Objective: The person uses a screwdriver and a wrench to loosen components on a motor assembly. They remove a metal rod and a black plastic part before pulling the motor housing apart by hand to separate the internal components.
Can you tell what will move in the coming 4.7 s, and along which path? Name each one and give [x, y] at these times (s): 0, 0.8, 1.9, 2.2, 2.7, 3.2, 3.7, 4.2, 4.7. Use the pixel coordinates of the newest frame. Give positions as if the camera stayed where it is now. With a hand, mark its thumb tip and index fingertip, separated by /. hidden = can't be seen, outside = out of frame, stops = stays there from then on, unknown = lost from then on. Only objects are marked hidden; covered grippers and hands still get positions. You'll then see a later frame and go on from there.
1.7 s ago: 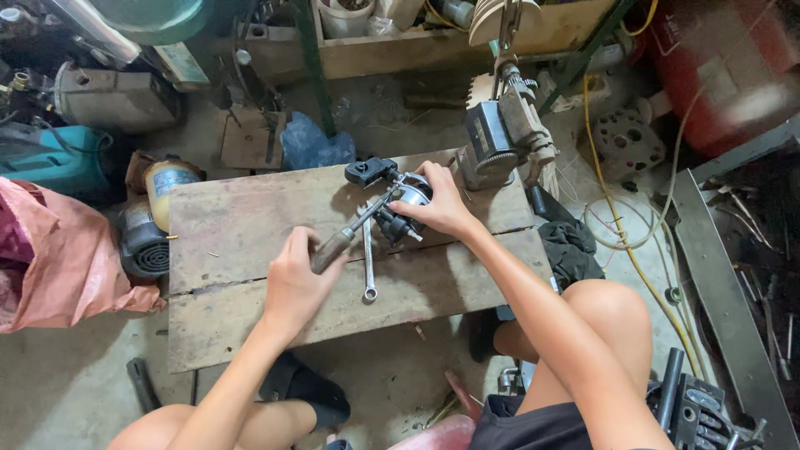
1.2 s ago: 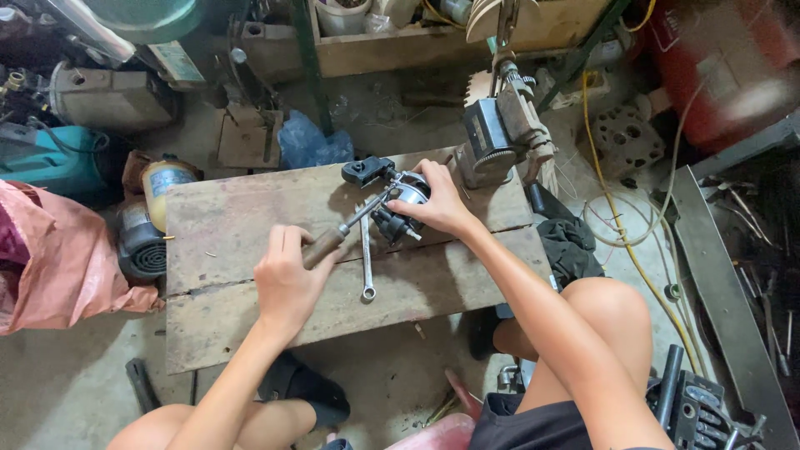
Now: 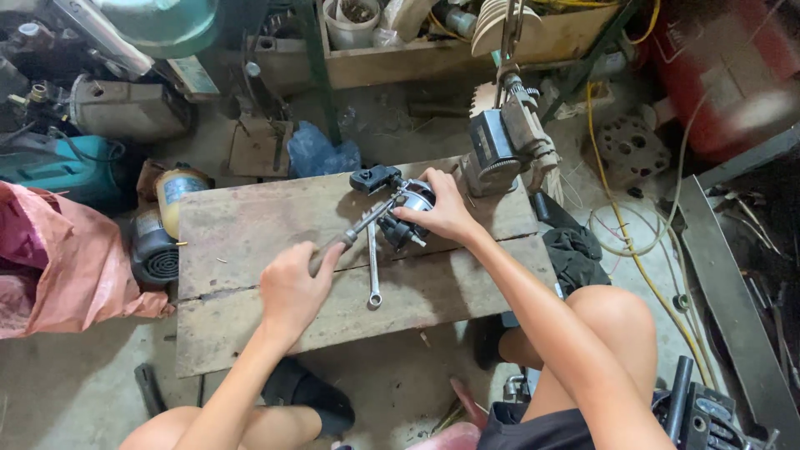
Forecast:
wooden-handled screwdriver: [350, 235] [342, 229] [347, 240] [340, 227] stops
left hand: [341, 248]/[315, 256] [334, 248]/[307, 245] [342, 256]/[321, 258] [332, 244]/[305, 238] [330, 241]/[301, 235] [331, 242]/[302, 250] [333, 248]/[303, 245] [336, 249]/[307, 247] [328, 249]/[301, 241]

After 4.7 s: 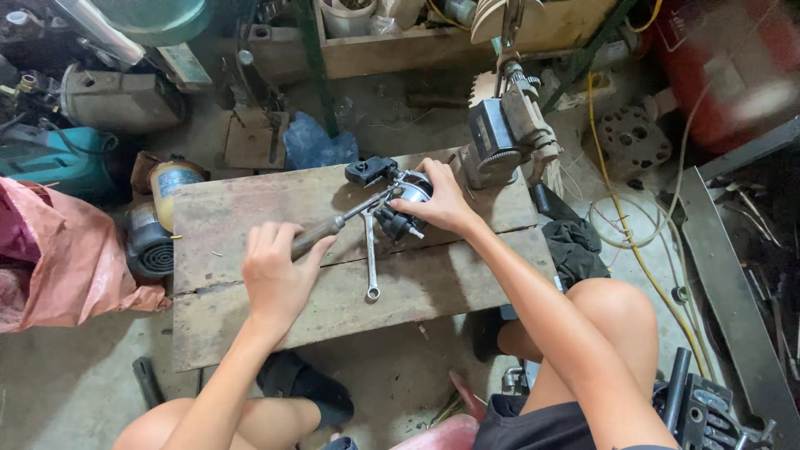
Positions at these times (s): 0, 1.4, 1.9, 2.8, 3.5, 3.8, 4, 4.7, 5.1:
wooden-handled screwdriver: [338, 222] [340, 224] [339, 221] [342, 225] [343, 229] [339, 223] [339, 227] [335, 211] [360, 229]
left hand: [328, 242]/[300, 234] [333, 243]/[303, 239] [328, 243]/[303, 235] [335, 245]/[309, 235] [338, 237]/[309, 246] [331, 244]/[305, 238] [335, 242]/[306, 241] [330, 222]/[328, 240] [364, 219]/[345, 229]

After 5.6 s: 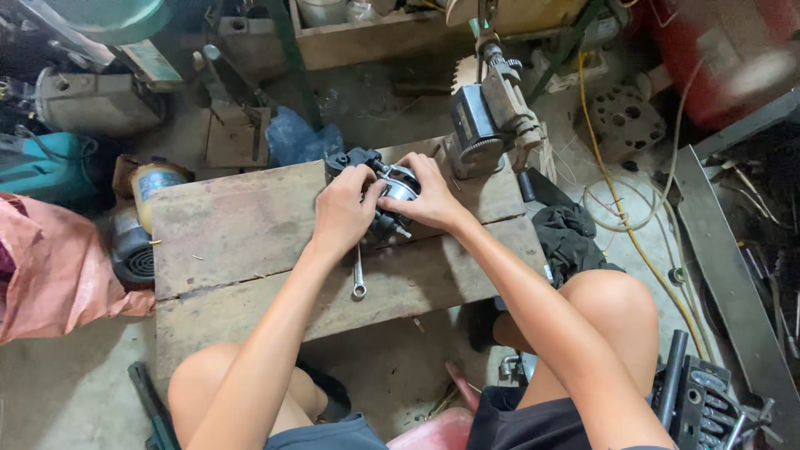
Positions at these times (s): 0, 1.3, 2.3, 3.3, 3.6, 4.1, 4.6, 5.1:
wooden-handled screwdriver: hidden hidden hidden [350, 212] [350, 212] [350, 212] [344, 206] [338, 200]
small electric motor assembly: [394, 198] [387, 202] [377, 204] [435, 196] [435, 196] [435, 196] [435, 196] [378, 214]
thin metal rod: hidden hidden hidden [442, 175] [454, 182] [456, 185] hidden hidden
left hand: [381, 183]/[372, 181] [373, 180]/[368, 186] [368, 176]/[363, 182] [445, 182]/[433, 182] [449, 181]/[440, 175] [440, 193]/[439, 176] [412, 162]/[405, 156] [347, 204]/[337, 207]
right hand: [382, 205]/[399, 170] [380, 207]/[396, 171] [373, 204]/[385, 147] [443, 172]/[437, 178] [451, 180]/[456, 181] [448, 186]/[461, 180] [435, 172]/[439, 182] [387, 210]/[394, 174]

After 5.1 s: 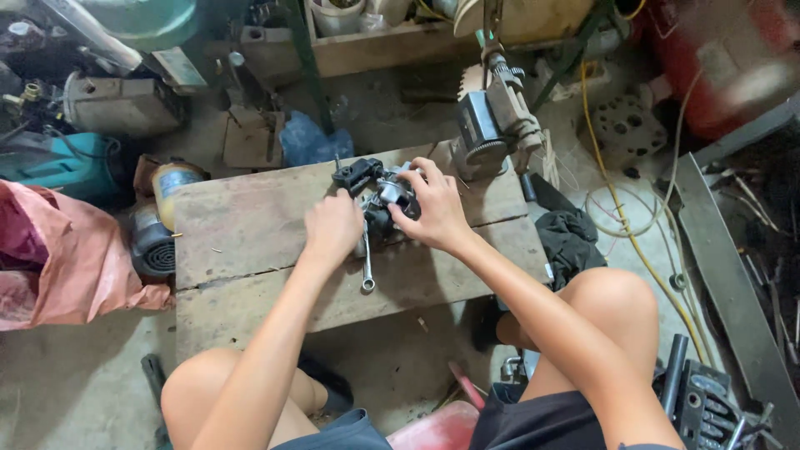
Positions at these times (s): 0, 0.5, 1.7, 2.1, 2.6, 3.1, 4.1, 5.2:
wooden-handled screwdriver: [346, 200] [345, 207] [365, 177] [340, 178] [335, 188] [334, 194] [339, 195] [328, 198]
small electric motor assembly: [391, 202] [379, 207] [364, 197] [340, 192] [322, 204] [329, 204] [346, 211] [346, 201]
black plastic part: [356, 174] [356, 174] [356, 174] [369, 199] [384, 231] [378, 242] [380, 245] hidden
left hand: [355, 204]/[344, 206] [362, 204]/[349, 215] [389, 182]/[365, 191] [367, 173]/[359, 187] [344, 184]/[350, 190] [341, 181]/[352, 196] [365, 199]/[350, 199] [335, 213]/[326, 183]
right hand: [394, 210]/[401, 175] [407, 224]/[428, 169] [402, 218]/[406, 174] [387, 215]/[371, 181] [377, 223]/[367, 159] [372, 220]/[368, 160] [383, 227]/[368, 173] [369, 180]/[378, 163]

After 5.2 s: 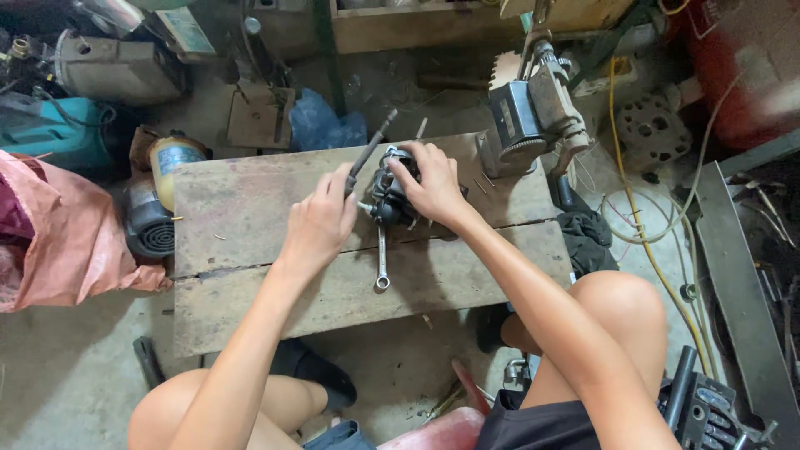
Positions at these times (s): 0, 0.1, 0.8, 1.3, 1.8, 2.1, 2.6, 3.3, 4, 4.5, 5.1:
wooden-handled screwdriver: [350, 181] [340, 185] [319, 215] [333, 211] [332, 212] [336, 206] [336, 198] [334, 211] [329, 226] [331, 225] [313, 216]
small electric motor assembly: [394, 190] [393, 188] [389, 178] [388, 177] [389, 176] [392, 175] [391, 171] [388, 173] [386, 188] [386, 190] [385, 195]
left hand: [354, 198]/[348, 165] [343, 203]/[339, 168] [325, 226]/[312, 211] [337, 225]/[321, 217] [338, 226]/[320, 219] [338, 224]/[324, 214] [332, 228]/[315, 201] [336, 229]/[308, 222] [337, 254]/[310, 242] [329, 238]/[316, 251] [303, 225]/[285, 232]
right hand: [390, 165]/[400, 147] [394, 167]/[393, 144] [394, 161]/[400, 131] [395, 161]/[395, 132] [396, 160]/[395, 135] [398, 161]/[398, 135] [402, 155]/[401, 131] [391, 161]/[395, 133] [371, 200]/[391, 150] [373, 202]/[396, 152] [373, 204]/[397, 155]

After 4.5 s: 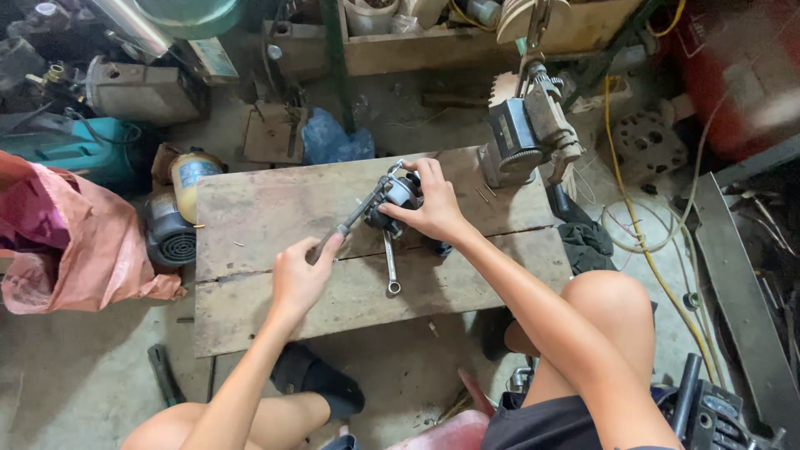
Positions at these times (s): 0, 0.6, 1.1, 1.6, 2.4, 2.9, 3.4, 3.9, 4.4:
wooden-handled screwdriver: [342, 230] [327, 221] [324, 211] [322, 199] [336, 213] [331, 209] [331, 209] [329, 198] [330, 202]
left hand: [340, 242]/[328, 255] [317, 229]/[299, 236] [310, 221]/[294, 226] [311, 209]/[282, 204] [322, 220]/[301, 238] [318, 216]/[299, 212] [318, 227]/[300, 215] [319, 212]/[290, 202] [319, 210]/[295, 207]

